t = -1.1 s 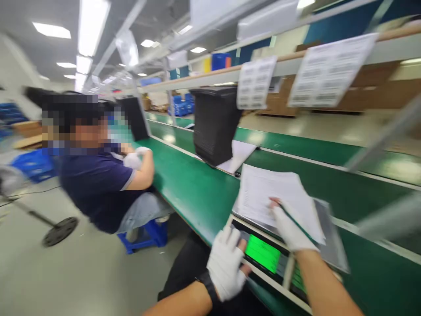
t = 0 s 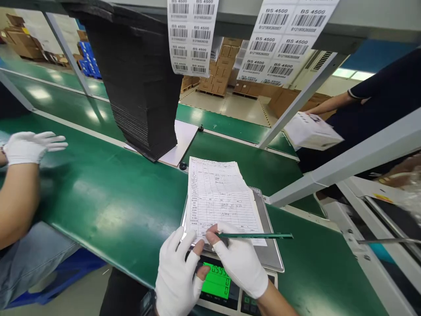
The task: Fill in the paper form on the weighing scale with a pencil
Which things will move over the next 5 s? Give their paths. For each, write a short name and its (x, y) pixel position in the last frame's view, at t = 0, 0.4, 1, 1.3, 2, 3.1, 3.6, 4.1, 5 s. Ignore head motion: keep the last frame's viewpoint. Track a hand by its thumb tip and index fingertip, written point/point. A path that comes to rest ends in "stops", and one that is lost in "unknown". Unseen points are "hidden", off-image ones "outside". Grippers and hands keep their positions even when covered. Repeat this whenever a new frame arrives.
green pencil: (250, 235) (239, 231) (240, 234) (241, 234) (246, 236) (254, 237) (251, 236) (252, 238) (259, 238)
right hand: (209, 227)/(207, 235) (206, 226)/(206, 236) (206, 226)/(205, 236) (206, 226)/(205, 235) (209, 228)/(208, 237) (214, 226)/(213, 237) (218, 228)/(217, 237) (219, 229)/(216, 237) (223, 229)/(220, 238)

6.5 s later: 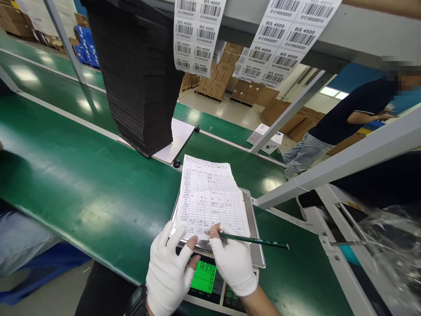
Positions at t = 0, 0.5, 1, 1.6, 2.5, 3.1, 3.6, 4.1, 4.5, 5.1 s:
green pencil: (248, 240) (248, 240) (248, 238) (253, 242) (254, 240) (254, 240) (253, 235) (264, 244) (259, 237) (249, 237)
left hand: (193, 250)/(195, 235) (193, 250)/(195, 235) (193, 249)/(195, 236) (192, 249)/(195, 236) (191, 248)/(195, 235) (192, 249)/(195, 236) (191, 249)/(194, 236) (189, 249)/(191, 236) (207, 250)/(207, 237) (205, 250)/(207, 234)
right hand: (213, 226)/(211, 234) (214, 226)/(211, 236) (215, 226)/(212, 235) (218, 227)/(215, 235) (219, 226)/(216, 235) (220, 226)/(217, 235) (220, 226)/(219, 236) (225, 222)/(220, 229) (220, 225)/(218, 230) (218, 230)/(216, 236)

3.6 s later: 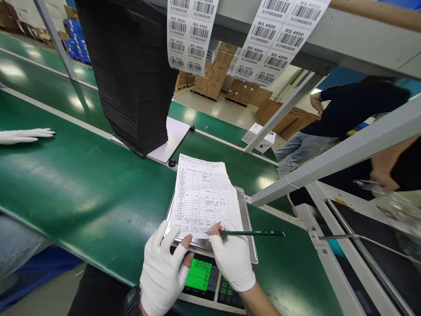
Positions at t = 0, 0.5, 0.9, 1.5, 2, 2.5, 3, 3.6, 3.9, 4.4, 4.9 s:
green pencil: (246, 233) (256, 240) (252, 234) (243, 234) (248, 235) (245, 235) (252, 240) (251, 240) (252, 239) (264, 240) (250, 237)
left hand: (185, 247)/(188, 235) (183, 248)/(186, 235) (201, 249)/(201, 235) (199, 249)/(201, 233) (198, 248)/(201, 232) (198, 247)/(201, 233) (198, 248)/(201, 235) (199, 247)/(201, 235) (197, 247)/(201, 234) (196, 247)/(198, 235) (205, 252)/(209, 237)
right hand: (215, 224)/(213, 234) (219, 220)/(215, 227) (214, 223)/(213, 228) (212, 229)/(210, 234) (215, 228)/(212, 233) (215, 229)/(213, 235) (217, 228)/(214, 235) (216, 230)/(214, 236) (217, 229)/(215, 235) (225, 224)/(224, 230) (222, 229)/(218, 234)

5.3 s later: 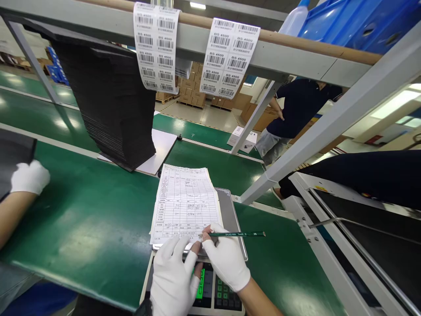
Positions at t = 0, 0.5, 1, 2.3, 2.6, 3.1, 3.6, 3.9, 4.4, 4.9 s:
white paper form: (186, 205) (186, 205) (186, 205) (186, 205) (186, 205) (178, 202) stops
green pencil: (232, 234) (232, 234) (234, 235) (239, 236) (239, 235) (244, 233) (238, 237) stops
right hand: (205, 231)/(202, 236) (206, 230)/(203, 236) (207, 229)/(204, 235) (208, 231)/(206, 236) stops

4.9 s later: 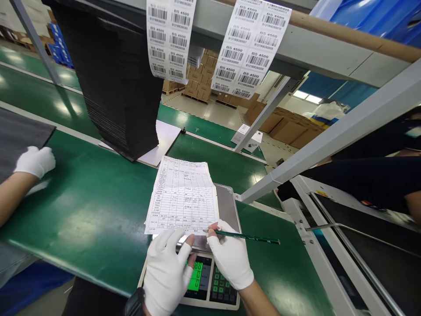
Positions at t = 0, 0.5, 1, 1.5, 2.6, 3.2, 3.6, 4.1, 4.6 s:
left hand: (188, 246)/(192, 234) (188, 246)/(192, 235) (189, 246)/(191, 234) (188, 247)/(191, 235) (198, 248)/(200, 234) stops

